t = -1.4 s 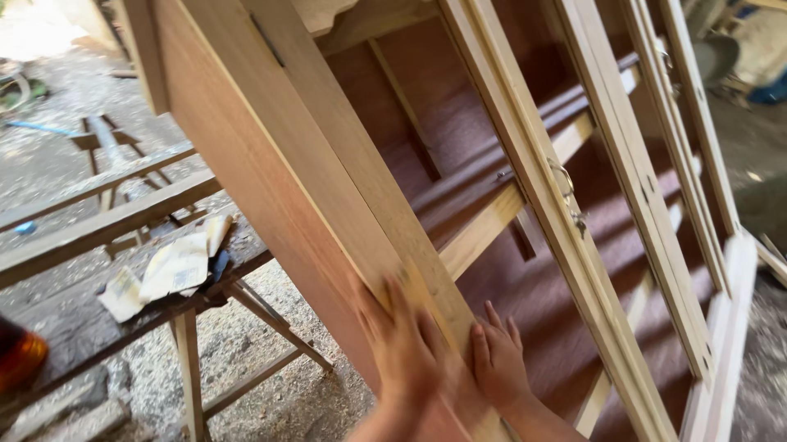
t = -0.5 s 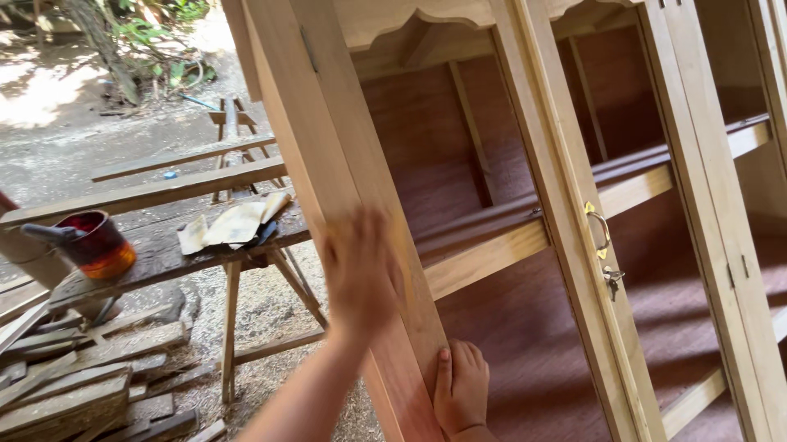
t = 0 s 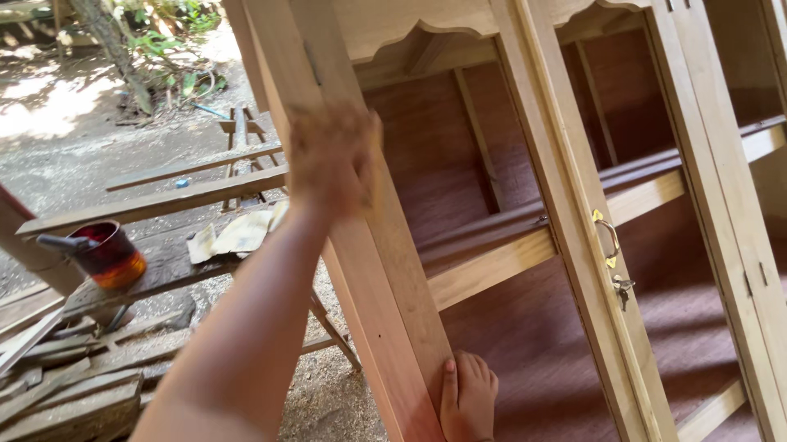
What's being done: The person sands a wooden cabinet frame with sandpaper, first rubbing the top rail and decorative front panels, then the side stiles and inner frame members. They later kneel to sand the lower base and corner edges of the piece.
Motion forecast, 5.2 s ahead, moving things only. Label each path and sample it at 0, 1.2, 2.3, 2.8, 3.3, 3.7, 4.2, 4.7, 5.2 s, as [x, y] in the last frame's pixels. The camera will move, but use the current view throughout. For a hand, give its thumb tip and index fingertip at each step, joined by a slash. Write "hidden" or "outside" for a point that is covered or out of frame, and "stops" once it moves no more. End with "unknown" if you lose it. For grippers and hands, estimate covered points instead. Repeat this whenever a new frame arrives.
sandpaper sheet, black with tan backing: [342, 153] [378, 269] [305, 246] [260, 144] [301, 182] [318, 262] [316, 224] [306, 179] [295, 132]
left hand: [365, 157]/[369, 114] [402, 282]/[399, 245] [322, 257]/[295, 205] [271, 142]/[246, 86] [319, 183]/[320, 137] [358, 272]/[363, 227] [344, 236]/[356, 200] [397, 400]/[389, 349] [296, 134]/[291, 88]
right hand: [452, 365]/[451, 355] [398, 314]/[426, 255] [323, 319]/[379, 240] [327, 314]/[385, 238] [435, 323]/[457, 281] [469, 344]/[481, 303] [441, 336]/[444, 297] [452, 322]/[442, 293] [438, 299]/[432, 282]

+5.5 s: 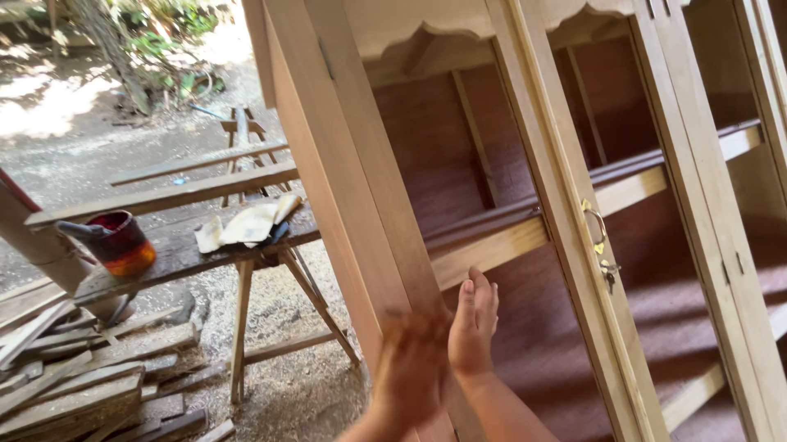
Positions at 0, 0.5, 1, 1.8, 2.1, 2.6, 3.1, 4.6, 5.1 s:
sandpaper sheet, black with tan backing: [360, 163] [357, 158] [411, 296] [379, 218] [428, 200] [449, 177] [469, 155] [477, 122] [474, 131]
left hand: [447, 363]/[442, 317] [389, 166]/[391, 113] [442, 301]/[435, 264] [418, 249]/[429, 208] [409, 197]/[405, 135] [463, 160]/[481, 90] [448, 132]/[466, 104] [415, 58]/[422, 43] [431, 65]/[445, 48]
right hand: [470, 289]/[473, 274] [477, 287]/[471, 271] [478, 292]/[472, 278] [438, 238]/[431, 227] [452, 197]/[450, 192] [503, 139]/[464, 144] [501, 140]/[485, 143] [497, 58]/[489, 77] [489, 65]/[494, 84]

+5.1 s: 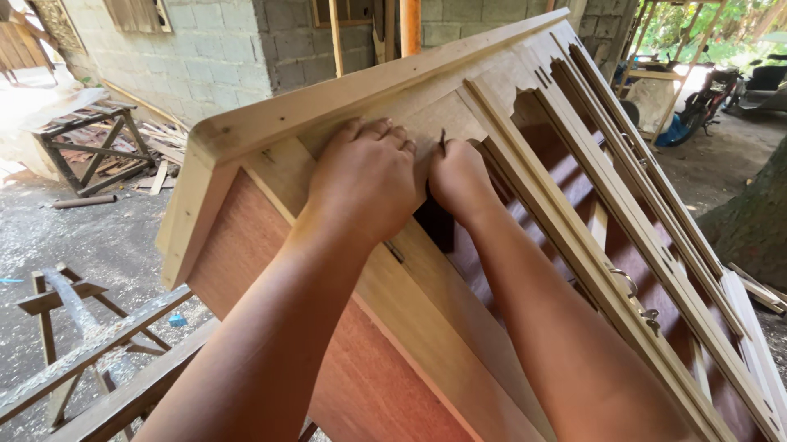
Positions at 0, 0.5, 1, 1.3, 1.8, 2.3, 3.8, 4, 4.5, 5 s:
sandpaper sheet, black with tan backing: [435, 215] [431, 172] [425, 178] [426, 182] [416, 177] [431, 169] hidden hidden hidden [436, 182]
left hand: [404, 167]/[404, 143] [402, 168]/[405, 156] [390, 172]/[379, 180] [383, 185]/[373, 193] stops
right hand: [434, 147]/[437, 164] [416, 169]/[413, 163] [403, 173]/[419, 159] [400, 176]/[422, 187] [406, 173]/[421, 199] [425, 190]/[436, 163] [414, 146]/[403, 172] [421, 138]/[407, 142] [430, 149]/[417, 154] [428, 144]/[415, 145]

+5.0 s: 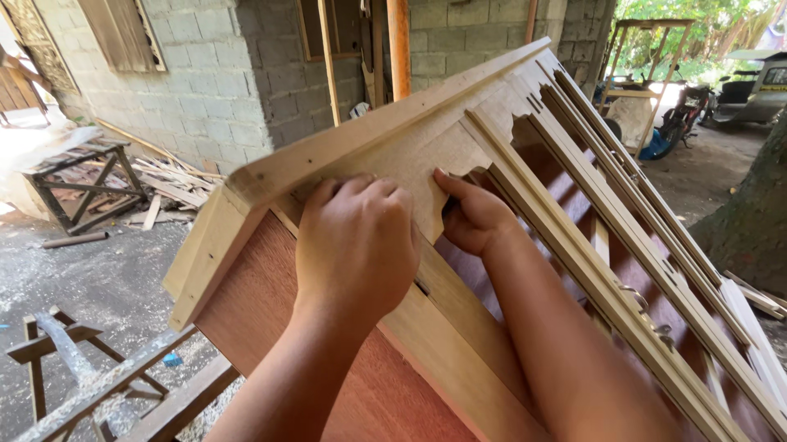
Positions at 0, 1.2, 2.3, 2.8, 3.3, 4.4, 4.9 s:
sandpaper sheet, black with tan backing: [448, 206] [449, 201] [448, 229] hidden hidden [449, 232] [461, 238]
right hand: [437, 169]/[423, 171] [435, 204]/[450, 193] [427, 226]/[433, 265] [413, 222]/[414, 265] [428, 230]/[414, 257] [430, 230]/[432, 257] [469, 237]/[466, 265]

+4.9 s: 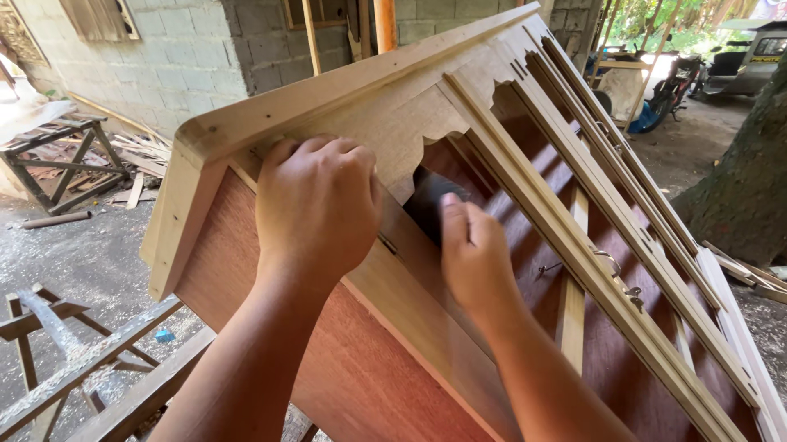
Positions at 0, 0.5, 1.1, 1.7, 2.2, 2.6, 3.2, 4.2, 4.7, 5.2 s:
sandpaper sheet, black with tan backing: [433, 203] [422, 187] [418, 149] [446, 194] [433, 147] [431, 151] [444, 131] [414, 151] [420, 143] [451, 151]
left hand: [367, 171]/[361, 184] [365, 174]/[362, 184] [366, 173]/[359, 187] [358, 179]/[354, 187] [403, 193]/[411, 158] [401, 196]/[409, 158] [396, 196]/[407, 152] [393, 195]/[376, 133] [392, 192]/[378, 138] [385, 187]/[371, 132]
right hand: [440, 201]/[440, 229] [403, 192]/[426, 159] [398, 170]/[419, 144] [482, 174]/[469, 172] [443, 118]/[429, 112] [458, 133]/[441, 126] [398, 90]/[380, 101] [422, 95]/[396, 95] [482, 56]/[381, 82] [379, 101]/[375, 122]

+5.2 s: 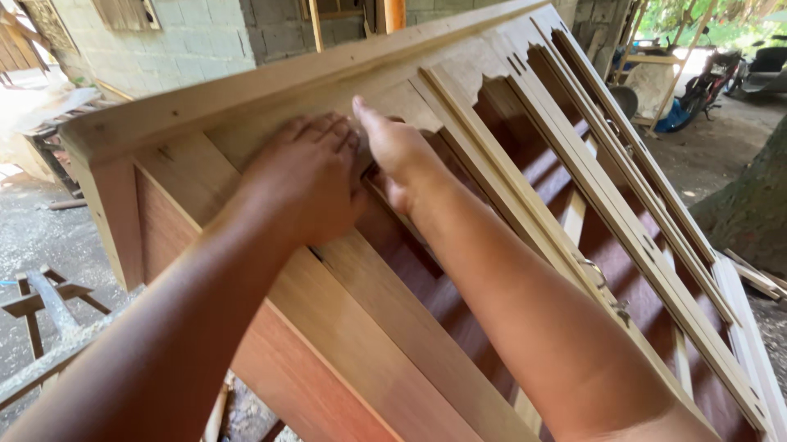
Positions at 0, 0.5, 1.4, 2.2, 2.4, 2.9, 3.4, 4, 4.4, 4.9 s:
sandpaper sheet, black with tan backing: [428, 151] [459, 159] [390, 114] [357, 126] [340, 123] [332, 121] [342, 117] [335, 117] [325, 120] [325, 113]
left hand: [357, 187]/[346, 128] [448, 179]/[436, 149] [411, 162]/[443, 124] [367, 186]/[412, 140] [354, 187]/[399, 136] [354, 179]/[395, 140] [361, 184]/[398, 147] [367, 179]/[393, 142] [342, 185]/[384, 146] [375, 170]/[393, 144]
right hand: [357, 96]/[360, 117] [498, 161]/[486, 142] [450, 179]/[463, 128] [454, 177]/[461, 124] stops

